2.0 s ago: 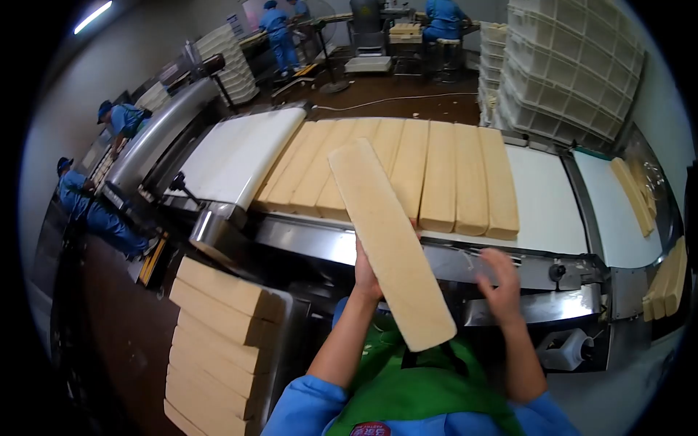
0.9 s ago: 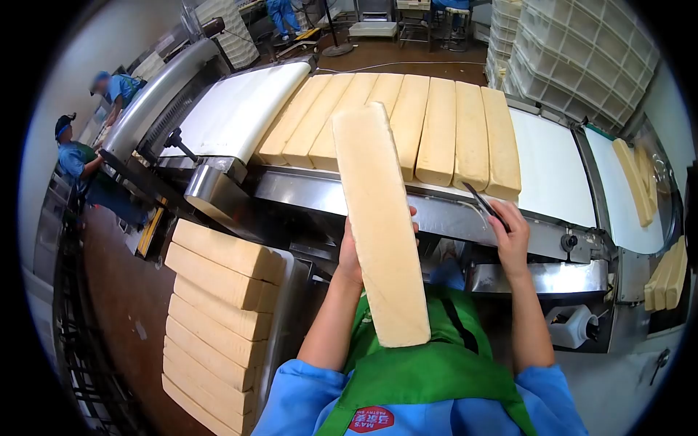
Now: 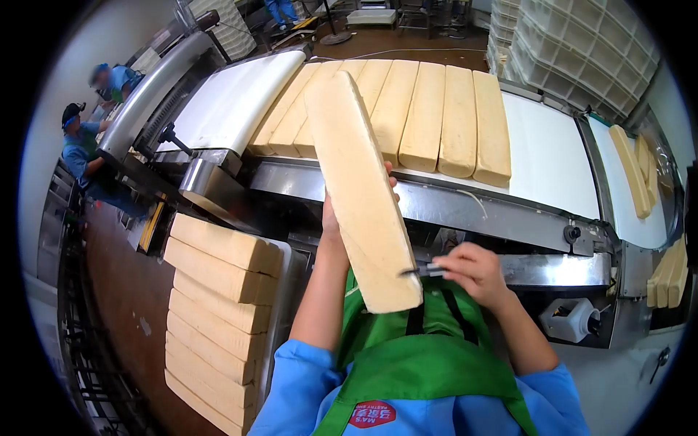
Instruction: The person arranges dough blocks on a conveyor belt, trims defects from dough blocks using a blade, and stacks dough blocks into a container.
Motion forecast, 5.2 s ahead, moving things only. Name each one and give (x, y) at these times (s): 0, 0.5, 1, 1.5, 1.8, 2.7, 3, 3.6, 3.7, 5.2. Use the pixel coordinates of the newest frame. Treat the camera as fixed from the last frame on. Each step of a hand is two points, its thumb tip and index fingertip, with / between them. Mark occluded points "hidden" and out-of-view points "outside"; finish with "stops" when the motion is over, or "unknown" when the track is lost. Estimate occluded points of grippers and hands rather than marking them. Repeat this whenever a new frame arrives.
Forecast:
long pale dough block: (363, 194) (354, 166) (485, 141) (530, 124) (496, 116) stops
thin dark trimming blade: (428, 270) (495, 207) (510, 209) stops
long pale dough block: (630, 171) (630, 171) (630, 171) (630, 171) (630, 171) (596, 161) (572, 150) (455, 119) stops
long pale dough block: hidden hidden (641, 136) (641, 136) (641, 136) (641, 136) (641, 136) (641, 136) (641, 136) (526, 121)
left hand: (347, 172)/(384, 163) (310, 147)/(353, 135) (447, 139)/(463, 138) (455, 176)/(453, 173) (455, 177)/(455, 174) (448, 172)/(441, 177) (449, 174)/(444, 176) (458, 178)/(455, 177) (459, 180)/(456, 177) (457, 170)/(447, 176)
right hand: (445, 275)/(438, 261) (504, 219)/(505, 203) (538, 235)/(504, 211) (511, 173)/(524, 151) (553, 167)/(563, 152) (596, 191)/(603, 186) (567, 185)/(582, 171) (545, 156)/(554, 138) (569, 147)/(581, 133) (513, 179)/(527, 159)

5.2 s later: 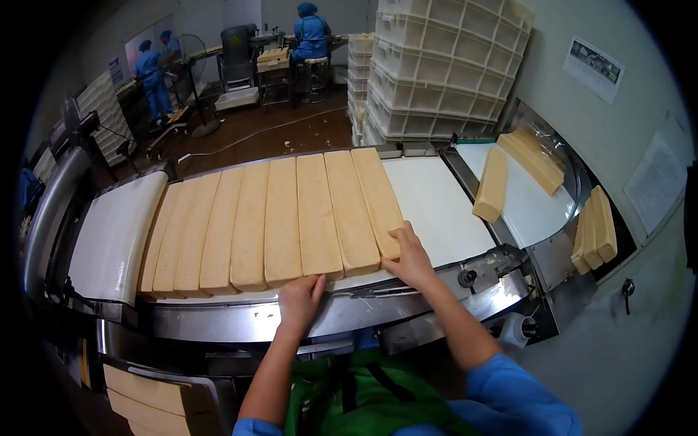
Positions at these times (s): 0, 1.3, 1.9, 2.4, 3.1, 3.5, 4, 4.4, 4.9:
long pale dough block: (381, 202) (321, 220) stops
long pale dough block: (492, 183) (404, 204) (377, 228) (372, 246) (358, 215) stops
long pale dough block: hidden hidden hidden hidden hidden (498, 178) (495, 171) (485, 179) (466, 201)
left hand: (324, 277)/(317, 284) (321, 276)/(317, 285) (304, 300)/(298, 298) (285, 304)/(275, 302) (282, 306)/(272, 304) (297, 300)/(291, 296) (325, 301)/(312, 290) (328, 304)/(312, 288) (330, 303)/(309, 285)
right hand: (384, 261)/(393, 234) (408, 250)/(411, 224) (412, 260)/(413, 237) (404, 281)/(415, 252) (401, 282)/(415, 251) (401, 285)/(412, 253) (496, 205)/(508, 189) (490, 214)/(499, 202) (471, 233)/(480, 208)

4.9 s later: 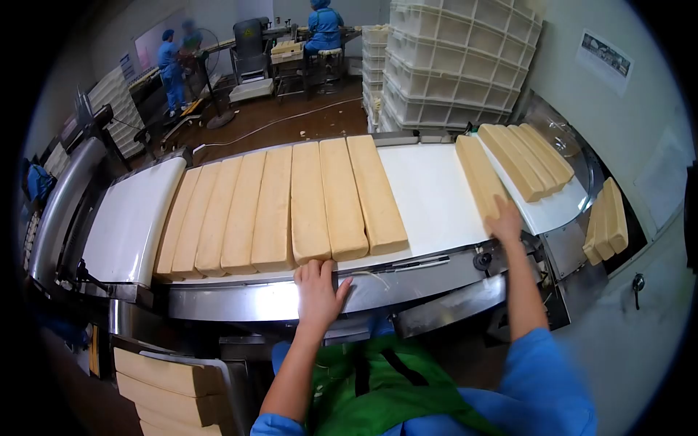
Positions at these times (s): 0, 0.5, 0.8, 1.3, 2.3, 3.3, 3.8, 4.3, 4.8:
long pale dough block: (482, 183) (420, 186) (332, 200) stops
long pale dough block: (510, 162) (510, 162) (502, 162) (492, 181) (368, 195) stops
long pale dough block: (526, 159) (526, 159) (526, 159) (526, 159) (499, 159) (463, 188) (410, 184) (400, 189) (400, 189)
long pale dough block: hidden (539, 155) (539, 155) (539, 155) (539, 155) (539, 155) (539, 155) (495, 162) (482, 182)
right hand: (486, 218)/(496, 194) (417, 225)/(421, 203) (506, 199)/(521, 182) (518, 207)/(524, 203) (506, 195)/(516, 182) (481, 211)/(484, 195) (426, 218)/(434, 197) (502, 197)/(513, 184) (506, 208)/(513, 204)

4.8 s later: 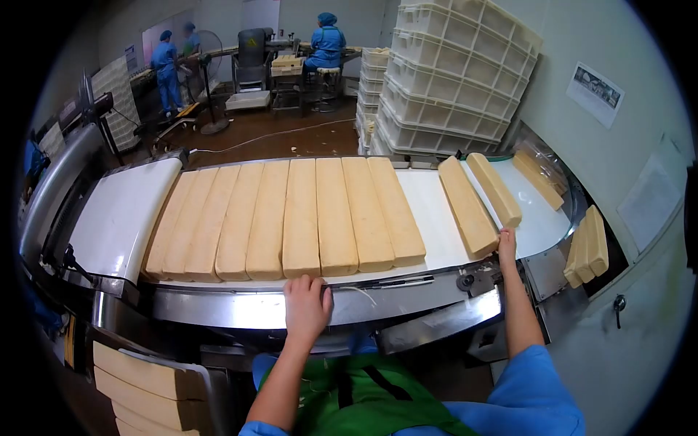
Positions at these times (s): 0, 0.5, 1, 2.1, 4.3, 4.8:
long pale dough block: (468, 207) (415, 207) (349, 217) stops
long pale dough block: (495, 190) (495, 190) (482, 195) (402, 209) (382, 216) (382, 216)
right hand: (490, 233)/(496, 229) (426, 242)/(428, 223) (486, 226)/(496, 217) (434, 247)/(436, 231) unknown

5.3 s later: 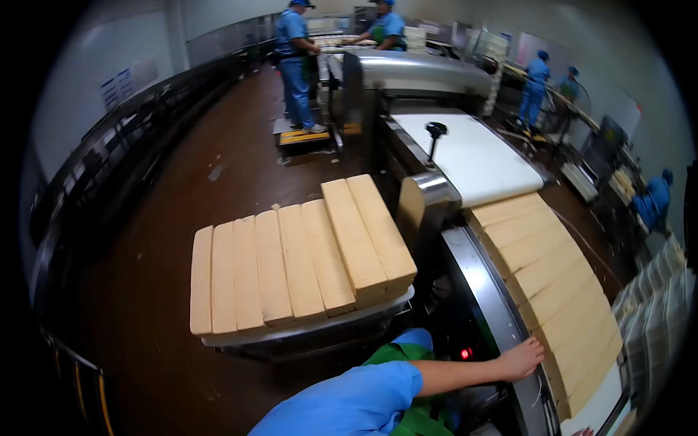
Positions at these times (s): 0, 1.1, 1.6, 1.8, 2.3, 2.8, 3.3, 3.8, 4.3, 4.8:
long pale dough block: hidden hidden hidden hidden (625, 383) (631, 368) (628, 359) (638, 364) (631, 323) (631, 323)

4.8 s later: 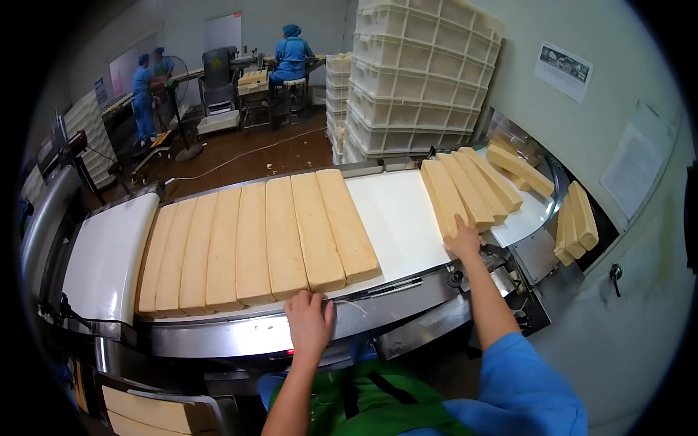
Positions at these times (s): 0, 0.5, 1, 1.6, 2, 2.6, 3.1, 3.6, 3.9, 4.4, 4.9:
long pale dough block: (445, 202) (386, 215) (367, 224) stops
long pale dough block: (466, 191) (466, 191) (445, 195) (390, 214) (390, 218) (381, 216) stops
long pale dough block: (481, 186) (481, 186) (481, 186) (481, 186) (481, 186) (481, 186) (451, 202) (400, 210) (390, 213) stops
long pale dough block: (492, 179) (492, 179) (492, 179) (492, 179) (492, 179) (492, 179) (492, 179) (492, 179) (462, 184) (446, 205) (412, 204)
right hand: (447, 240)/(456, 216) (384, 260)/(386, 235) (436, 228)/(449, 207) (392, 256)/(394, 234) (381, 269)/(383, 263) (440, 241)/(443, 233) (446, 235)/(455, 213) (412, 244)/(415, 221) (471, 215)/(480, 202) (468, 229)/(475, 210) (414, 252)/(412, 231)

